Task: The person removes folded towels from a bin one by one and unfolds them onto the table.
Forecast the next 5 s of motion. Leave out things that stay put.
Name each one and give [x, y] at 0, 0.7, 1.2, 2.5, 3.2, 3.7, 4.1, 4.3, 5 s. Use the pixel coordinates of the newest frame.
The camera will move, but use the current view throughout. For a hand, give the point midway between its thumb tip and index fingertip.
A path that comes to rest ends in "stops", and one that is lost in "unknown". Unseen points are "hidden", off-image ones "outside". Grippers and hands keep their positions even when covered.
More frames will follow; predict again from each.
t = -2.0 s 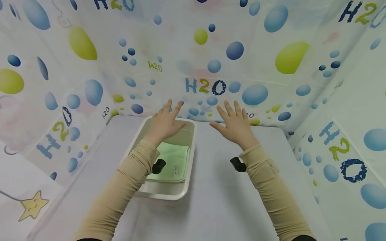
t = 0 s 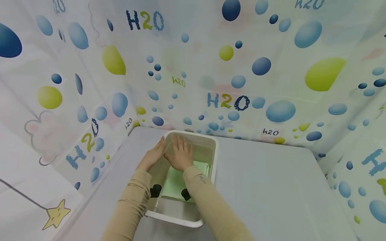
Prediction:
light green towel: [185, 181] [185, 181] [185, 181] [184, 182] [185, 184] [182, 181] [183, 174] [182, 171] [179, 160]
left hand: [159, 139] [162, 145] [161, 146] [161, 145] [160, 143] [160, 143] [160, 142] [160, 141] [169, 145]
right hand: [165, 145] [167, 161] [167, 162] [165, 168] [166, 165] [164, 161] [167, 154] [167, 152] [177, 140]

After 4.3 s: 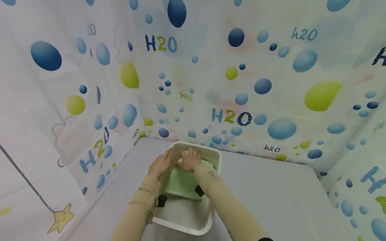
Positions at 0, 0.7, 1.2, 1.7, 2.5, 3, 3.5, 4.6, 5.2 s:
light green towel: [188, 177] [187, 164] [197, 151] [214, 151] [244, 174] [274, 188] [272, 200] [250, 190] [247, 189]
left hand: [167, 149] [177, 152] [187, 166] [186, 170] [216, 171] [248, 181] [250, 191] [233, 184] [235, 186]
right hand: [173, 161] [184, 148] [199, 133] [223, 143] [260, 172] [292, 186] [286, 196] [258, 188] [254, 188]

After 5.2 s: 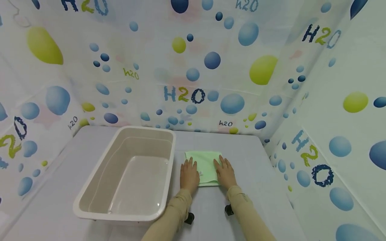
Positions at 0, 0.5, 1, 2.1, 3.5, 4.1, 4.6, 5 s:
left hand: [192, 167] [197, 174] [203, 189] [198, 168] [193, 178] [186, 181] stops
right hand: [210, 165] [206, 168] [205, 165] [218, 173] [207, 172] [186, 166] [182, 168] [182, 168]

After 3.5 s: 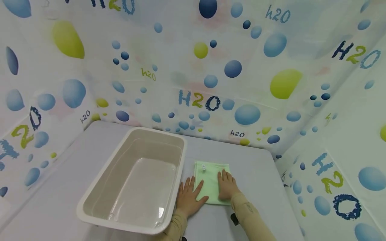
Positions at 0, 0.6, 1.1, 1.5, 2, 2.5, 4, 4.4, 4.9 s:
light green towel: [213, 182] [214, 182] [214, 181] [214, 181] [215, 181] [215, 181] hidden [233, 183] [231, 182]
left hand: [200, 188] [193, 190] [190, 188] [190, 189] [194, 187] [196, 188] [195, 188] [204, 180] [205, 184]
right hand: [216, 183] [194, 174] [190, 175] [190, 176] [196, 177] [205, 177] unknown

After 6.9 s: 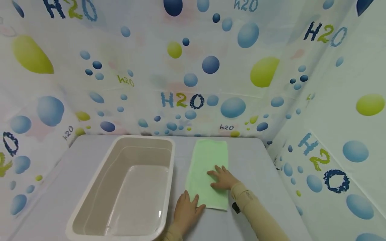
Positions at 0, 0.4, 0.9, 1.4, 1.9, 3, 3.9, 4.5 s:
light green towel: [209, 171] [205, 174] [207, 182] [207, 185] [207, 185] [206, 185] [208, 185] [213, 185]
left hand: [197, 201] [205, 220] [202, 235] [190, 215] [183, 179] [185, 184] stops
right hand: [204, 178] [203, 183] [205, 192] [201, 189] [196, 181] [186, 176] [206, 177] [226, 178]

